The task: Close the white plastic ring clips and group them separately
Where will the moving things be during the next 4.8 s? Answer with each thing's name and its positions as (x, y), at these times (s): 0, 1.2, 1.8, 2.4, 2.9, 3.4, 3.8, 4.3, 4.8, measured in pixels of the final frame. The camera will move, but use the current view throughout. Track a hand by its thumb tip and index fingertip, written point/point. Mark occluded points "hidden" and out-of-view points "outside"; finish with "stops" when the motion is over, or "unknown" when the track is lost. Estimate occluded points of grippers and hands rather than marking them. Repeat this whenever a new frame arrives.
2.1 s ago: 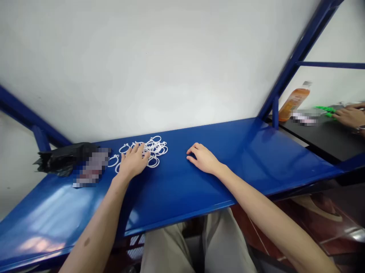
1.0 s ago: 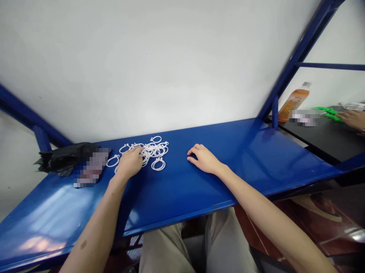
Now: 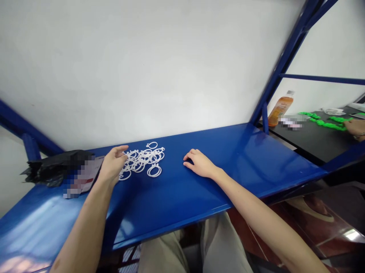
white plastic ring clip: hidden hidden hidden hidden hidden (160, 157) (170, 165) (173, 162) (175, 167)
left hand: (127, 155)/(128, 146) (135, 158)/(138, 149) (152, 157)/(148, 148) (150, 159)/(147, 150) (160, 161)/(161, 157) (161, 161)/(156, 158) (179, 171)/(173, 158) (171, 161)/(172, 160) (173, 164)/(173, 166)
right hand: (184, 163)/(184, 161) (184, 163)/(184, 162) (184, 163)/(184, 162) (184, 163)/(184, 162) (184, 163)/(184, 162) (184, 163)/(184, 162) (175, 166)/(176, 168) (177, 162)/(178, 163) (177, 165)/(176, 168)

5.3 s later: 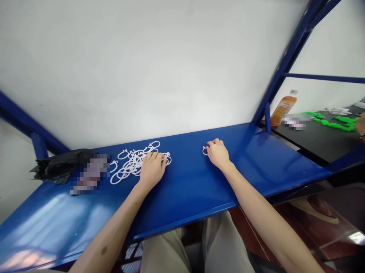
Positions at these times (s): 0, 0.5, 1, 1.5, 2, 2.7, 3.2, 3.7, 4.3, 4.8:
white plastic ring clip: (167, 160) (176, 158) (176, 162) (177, 160) (176, 166) (208, 148) stops
white plastic ring clip: (155, 144) (155, 144) (155, 144) (155, 144) (155, 144) (158, 144) (183, 156) (183, 157) (187, 158) (210, 148)
white plastic ring clip: (123, 155) (123, 155) (123, 155) (123, 155) (123, 155) (123, 155) (123, 155) (123, 155) (123, 155) (138, 153)
left hand: (167, 159)/(166, 159) (175, 163)/(175, 164) (178, 166)/(177, 165) (174, 159)/(174, 159) (173, 162)/(175, 164) (165, 146)/(159, 147) (184, 163)/(184, 162) (178, 154)/(179, 158) (170, 154)/(170, 155) (128, 159)/(131, 154)
right hand: (207, 146)/(205, 146) (181, 161)/(179, 154) (182, 161)/(181, 162) (181, 160)/(179, 156) (179, 164)/(177, 166) (209, 143)/(208, 141) (187, 154)/(186, 155) (185, 156)/(184, 153) (189, 154)/(186, 155) (214, 143)/(210, 141)

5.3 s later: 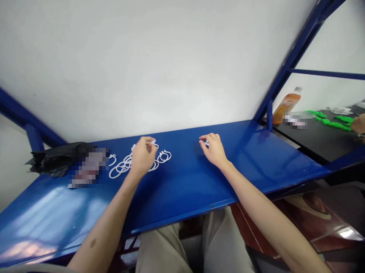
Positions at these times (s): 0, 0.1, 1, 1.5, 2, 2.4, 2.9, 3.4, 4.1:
white plastic ring clip: (154, 146) (172, 149) (181, 159) (201, 143) (208, 143) (204, 145) stops
white plastic ring clip: (111, 160) (111, 160) (111, 160) (111, 160) (118, 156) (123, 154) (171, 154) (180, 156) (179, 162)
left hand: (154, 145)/(155, 141) (170, 148)/(170, 145) (182, 154)/(181, 158) (137, 142)/(133, 141) (128, 154)/(128, 150) (126, 156)/(124, 151) (171, 154)/(174, 151) (177, 157)/(180, 153) (175, 161)/(178, 162)
right hand: (201, 141)/(199, 140) (191, 149)/(190, 147) (186, 158)/(183, 160) (204, 141)/(201, 140) (211, 139)/(208, 138) (212, 138)/(209, 137) (191, 151)/(188, 147) (183, 157)/(180, 156) (184, 162)/(178, 161)

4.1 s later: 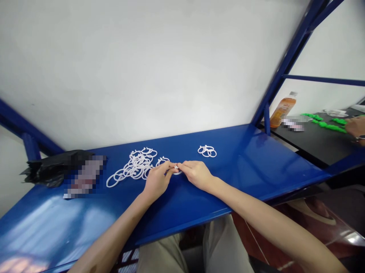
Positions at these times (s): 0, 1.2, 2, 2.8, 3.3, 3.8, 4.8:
white plastic ring clip: (177, 169) (206, 148) hidden hidden hidden hidden hidden
white plastic ring clip: hidden hidden (164, 156) (179, 164) (178, 169) (202, 151) hidden
white plastic ring clip: hidden (168, 162) (168, 162) (168, 162) (168, 162) (168, 162) (181, 166)
left hand: (173, 167)/(176, 169) (166, 165)/(165, 166) (167, 160)/(165, 163) (176, 164)/(173, 165) (175, 166)/(174, 173) (172, 166)/(169, 162) (177, 164)/(173, 164)
right hand: (182, 168)/(176, 167) (212, 144)/(208, 143) (206, 145)/(203, 146) (181, 162)/(179, 162) (179, 168)/(176, 168) (206, 150)/(202, 150) (181, 162)/(181, 163)

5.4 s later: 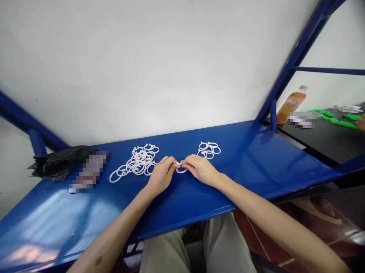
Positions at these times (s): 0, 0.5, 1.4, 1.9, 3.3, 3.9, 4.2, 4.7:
white plastic ring clip: (181, 167) (212, 148) (213, 147) hidden hidden hidden hidden hidden
white plastic ring clip: hidden hidden (163, 165) (166, 163) (183, 164) (180, 163) (178, 164) (181, 167)
left hand: (176, 162)/(176, 169) (164, 161)/(160, 160) (170, 165)/(164, 161) (169, 167)/(168, 165) (178, 163)/(179, 165) (177, 161)/(178, 162) (175, 160)/(178, 160) (179, 163)/(180, 164)
right hand: (182, 165)/(180, 167) (214, 144)/(210, 145) (215, 144)/(212, 144) (189, 161)/(187, 161) (184, 163)/(180, 164) (184, 162)/(180, 158) (186, 162)/(181, 156) (184, 165)/(181, 161)

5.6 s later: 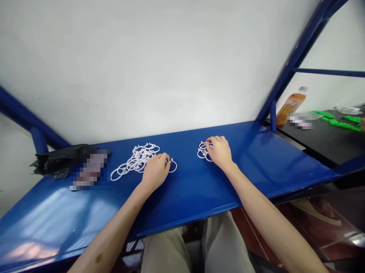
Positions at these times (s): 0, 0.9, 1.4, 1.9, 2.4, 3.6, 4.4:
white plastic ring clip: (172, 165) (181, 167) (198, 149) stops
white plastic ring clip: hidden hidden hidden hidden (180, 152) (181, 164) (207, 139)
left hand: (169, 161)/(170, 161) (178, 165)/(178, 166) (160, 152)/(158, 145) (155, 153)/(155, 153) (177, 161)/(180, 160) (177, 163)/(180, 162) (189, 158)/(186, 155)
right hand: (205, 142)/(206, 143) (183, 166)/(182, 170) (200, 146)/(198, 147) (205, 144)/(204, 145) (186, 158)/(186, 157) (183, 163)/(182, 165) (211, 138)/(209, 140)

